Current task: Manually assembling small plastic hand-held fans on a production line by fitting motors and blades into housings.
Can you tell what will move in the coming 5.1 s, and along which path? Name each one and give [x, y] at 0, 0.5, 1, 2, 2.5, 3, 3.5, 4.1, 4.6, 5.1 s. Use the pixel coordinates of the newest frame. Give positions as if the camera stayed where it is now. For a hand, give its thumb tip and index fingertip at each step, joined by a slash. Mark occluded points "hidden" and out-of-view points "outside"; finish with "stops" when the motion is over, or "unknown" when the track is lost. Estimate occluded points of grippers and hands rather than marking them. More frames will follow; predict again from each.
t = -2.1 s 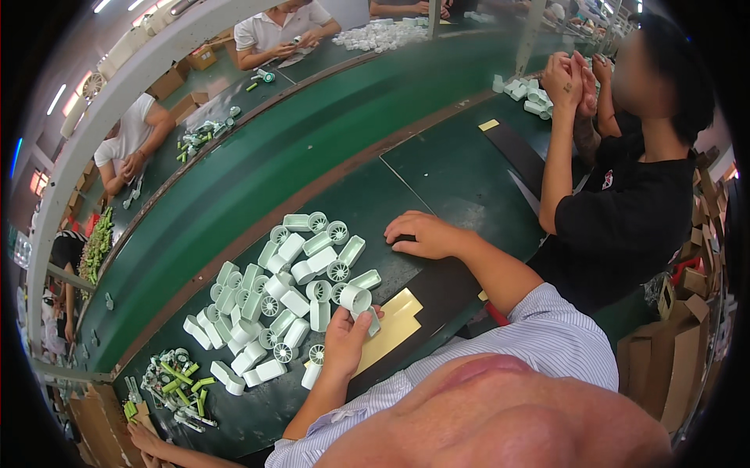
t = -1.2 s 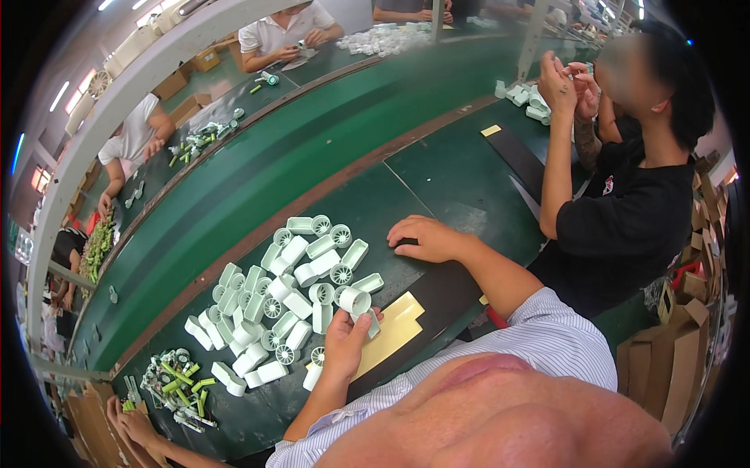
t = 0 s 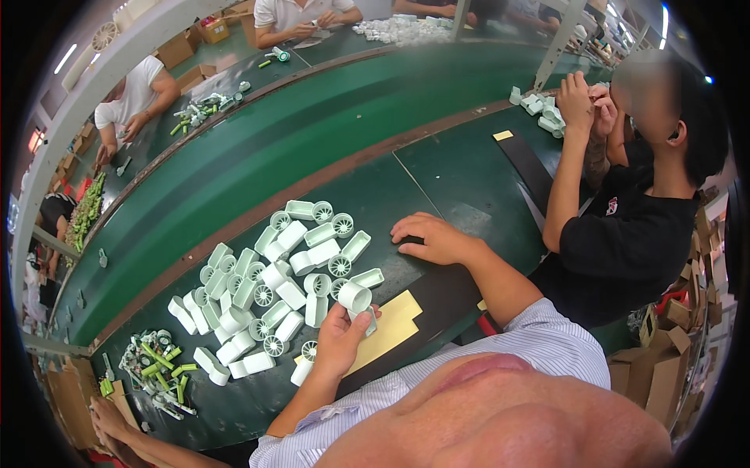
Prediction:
mint green fan housing: [359, 304] [358, 305] [363, 303] [367, 301] [366, 300] [363, 299] [364, 299] [363, 299] [364, 299] [367, 292]
left hand: [367, 312]/[365, 298] [368, 314]/[366, 300] [375, 315]/[372, 297] [380, 313]/[376, 296] [379, 312]/[374, 296] [377, 311]/[372, 295] [378, 311]/[373, 295] [377, 312]/[371, 293] [379, 312]/[373, 296] [382, 308]/[373, 293]

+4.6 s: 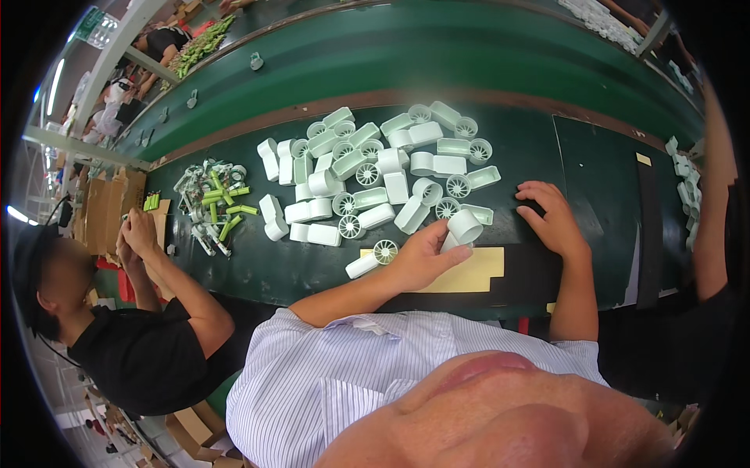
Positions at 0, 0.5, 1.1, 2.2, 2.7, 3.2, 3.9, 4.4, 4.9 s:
mint green fan housing: [461, 232] [467, 226] [469, 226] [464, 231] [458, 233] [452, 227] [453, 229] [445, 217] [450, 224]
left hand: [468, 252]/[470, 233] [473, 250]/[471, 231] [476, 253]/[473, 232] [471, 257]/[474, 233] [465, 256]/[468, 234] [460, 248]/[464, 226] [451, 241]/[460, 227] [452, 233]/[461, 215] [451, 233]/[463, 220]

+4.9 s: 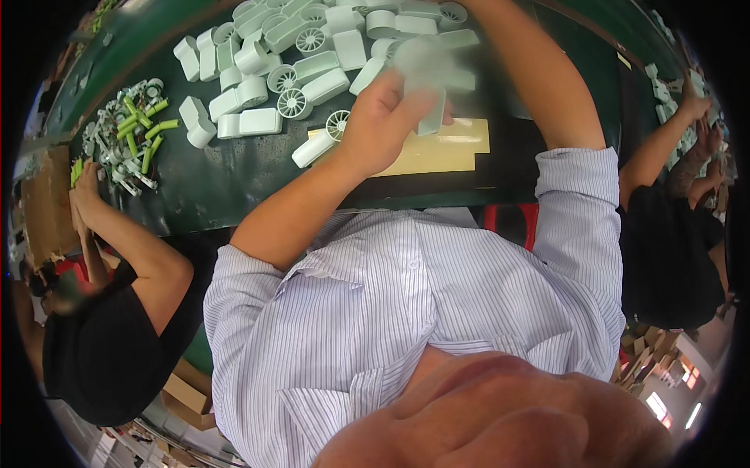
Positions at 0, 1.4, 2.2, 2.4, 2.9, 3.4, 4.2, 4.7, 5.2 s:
mint green fan housing: [425, 84] [478, 188] [477, 177] [476, 174] [478, 174] [479, 172] [447, 109] [431, 103] [437, 103]
mint green fan housing: [322, 140] [291, 72] [281, 79] stops
mint green fan housing: [347, 40] [347, 40] [347, 40] [347, 53] [361, 63] [354, 89] [350, 80] stops
left hand: [430, 93]/[441, 82] [467, 211]/[483, 169] [470, 208]/[481, 160] [470, 205]/[479, 157] [471, 206]/[480, 157] [473, 203]/[481, 155] [460, 138]/[444, 102] [443, 127]/[436, 100] [444, 119]/[445, 103]
right hand: outside [319, 74]/[304, 49] [343, 26]/outside [351, 45]/[326, 21] [369, 59]/[376, 26] [348, 71]/[379, 43] [500, 105]/[498, 68] [479, 96]/[483, 71] [488, 91]/[487, 74]

